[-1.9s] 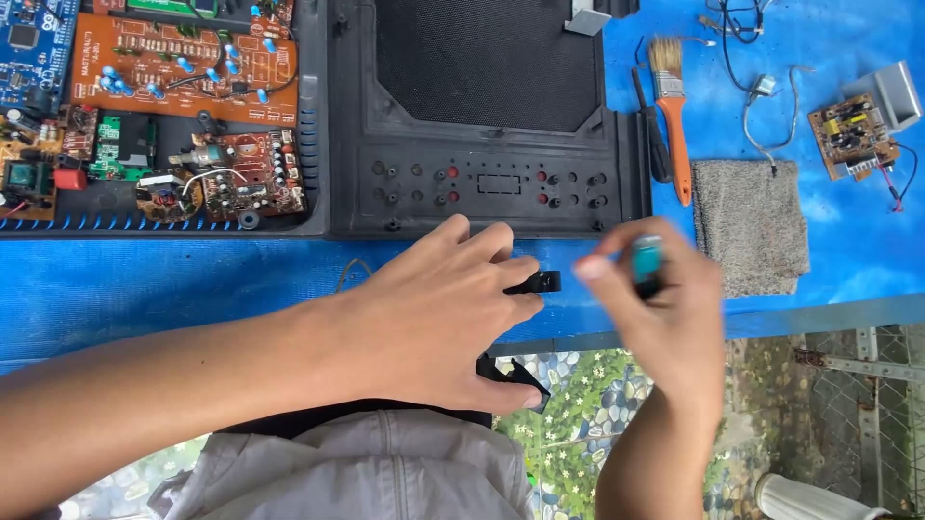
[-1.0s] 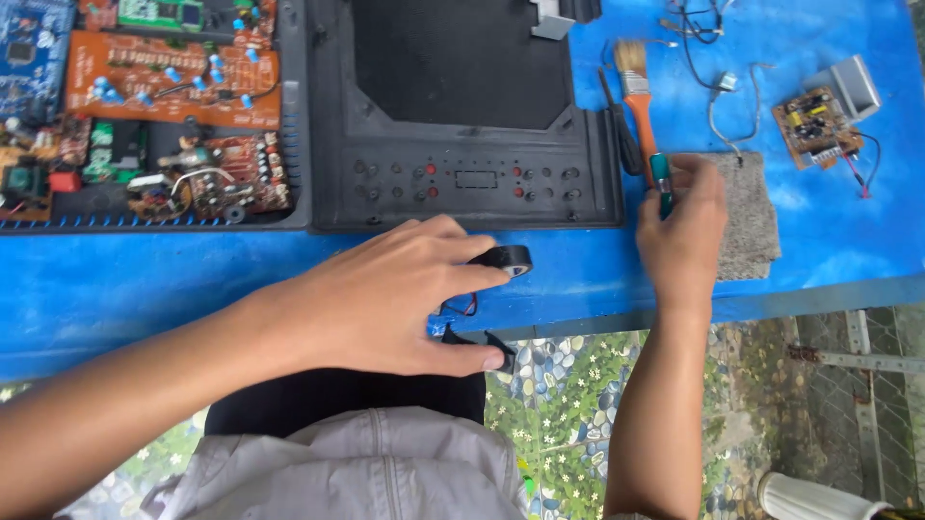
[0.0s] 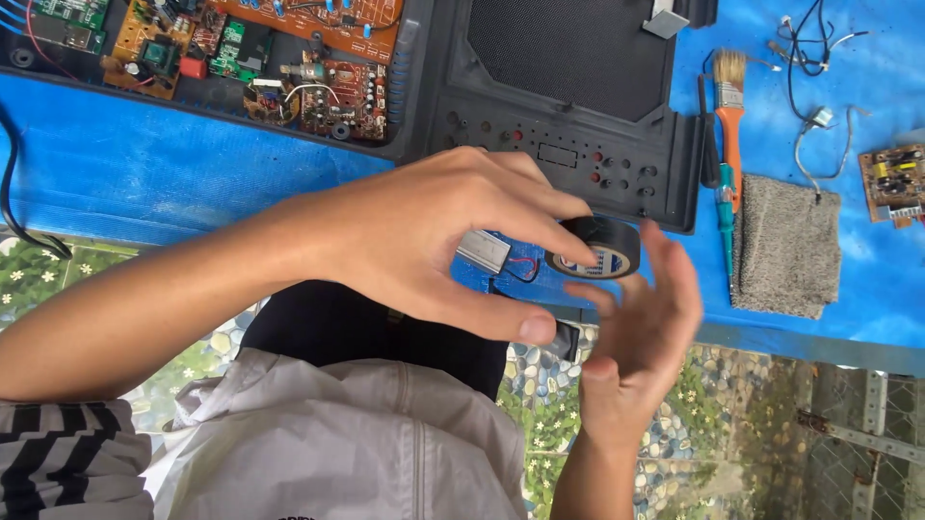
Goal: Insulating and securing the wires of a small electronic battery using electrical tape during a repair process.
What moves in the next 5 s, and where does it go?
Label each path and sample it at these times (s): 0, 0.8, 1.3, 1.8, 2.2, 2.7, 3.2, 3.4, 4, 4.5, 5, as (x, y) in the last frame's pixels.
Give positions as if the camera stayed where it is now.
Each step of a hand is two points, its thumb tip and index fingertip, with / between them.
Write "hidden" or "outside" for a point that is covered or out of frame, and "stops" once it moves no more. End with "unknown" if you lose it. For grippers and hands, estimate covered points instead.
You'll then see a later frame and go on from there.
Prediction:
roll of black electrical tape: (594, 248) (693, 277) stops
strip of black tape: (558, 337) (459, 297) (449, 336) (510, 354) (549, 366) (657, 325) (706, 306) (698, 304) stops
left hand: (545, 337)/(592, 272) (452, 314)/(501, 205) (423, 349)/(455, 278) (451, 305)/(457, 282) (503, 348)/(510, 332) (529, 371)/(533, 333) (342, 393)/(429, 231) (339, 390)/(419, 234) (359, 395)/(419, 235) (404, 226)/(408, 185) (427, 237)/(396, 167)
right hand: (599, 375)/(674, 248) (715, 276)/(726, 276) (578, 272)/(481, 245) (566, 363)/(505, 383) (481, 381)/(461, 374) (534, 393)/(532, 389) (717, 307)/(712, 311) (706, 300)/(701, 321) (797, 310)/(770, 303) (502, 295)/(539, 248) (464, 273)/(504, 199)

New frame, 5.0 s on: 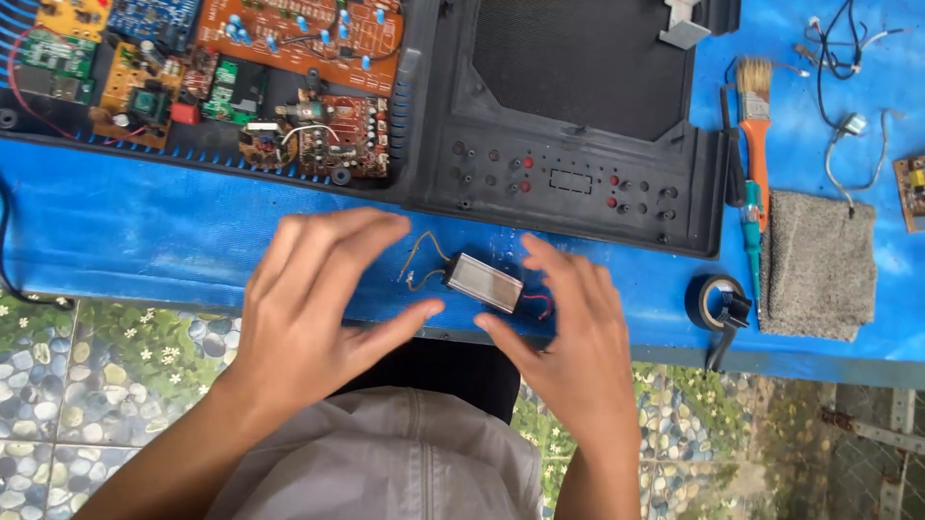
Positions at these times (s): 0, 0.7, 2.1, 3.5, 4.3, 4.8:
small silver battery module with wires: (484, 283) (522, 321) (528, 292) (526, 294) (512, 293) (516, 296)
left hand: (440, 300)/(404, 229) (563, 339)/(578, 268) (580, 252)/(583, 257) (582, 261)/(586, 271) (582, 277)/(591, 286) (570, 279)/(579, 297)
right hand: (479, 319)/(520, 240) (601, 303)/(598, 296) (583, 282)/(589, 276) (586, 297)/(574, 313) (580, 306)/(573, 316) (715, 462)/(712, 396)

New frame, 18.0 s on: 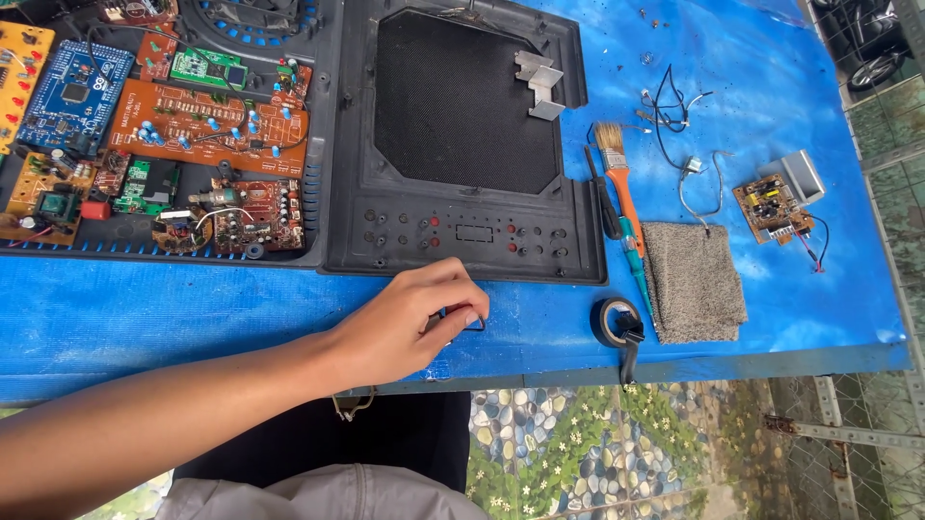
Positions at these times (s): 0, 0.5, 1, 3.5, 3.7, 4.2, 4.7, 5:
strip of black tape: (629, 347) (629, 347) (629, 347) (629, 347) (629, 347) (630, 345) (645, 341) (677, 346)

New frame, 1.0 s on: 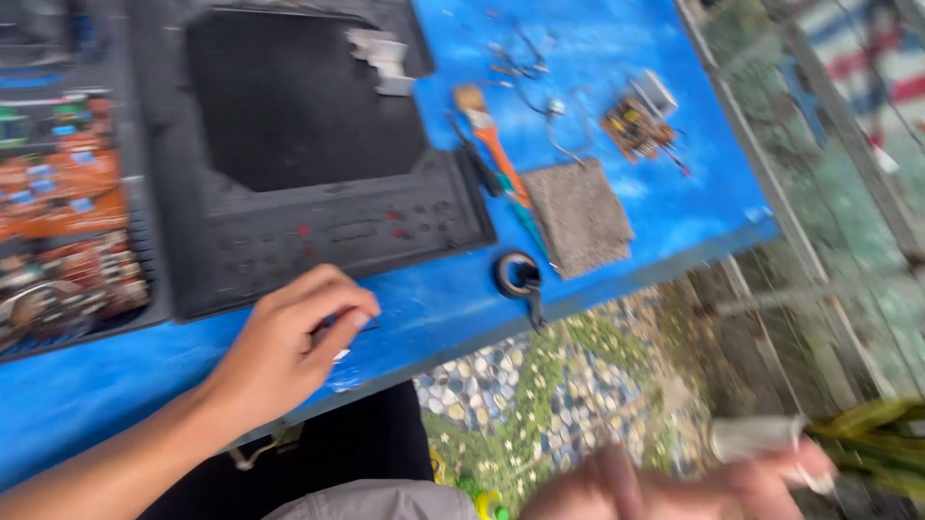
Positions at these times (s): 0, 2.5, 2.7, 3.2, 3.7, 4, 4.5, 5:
strip of black tape: (533, 296) (533, 296) (533, 296) (534, 292) (541, 284) (562, 282) (456, 305) (423, 312)
right hand: (604, 422)/(761, 432) (785, 510)/(740, 409) (665, 334)/(632, 306) (540, 305)/(541, 306) (555, 280)/(550, 287) (595, 290)/(584, 297) (489, 317)/(488, 327) (460, 317)/(454, 326)

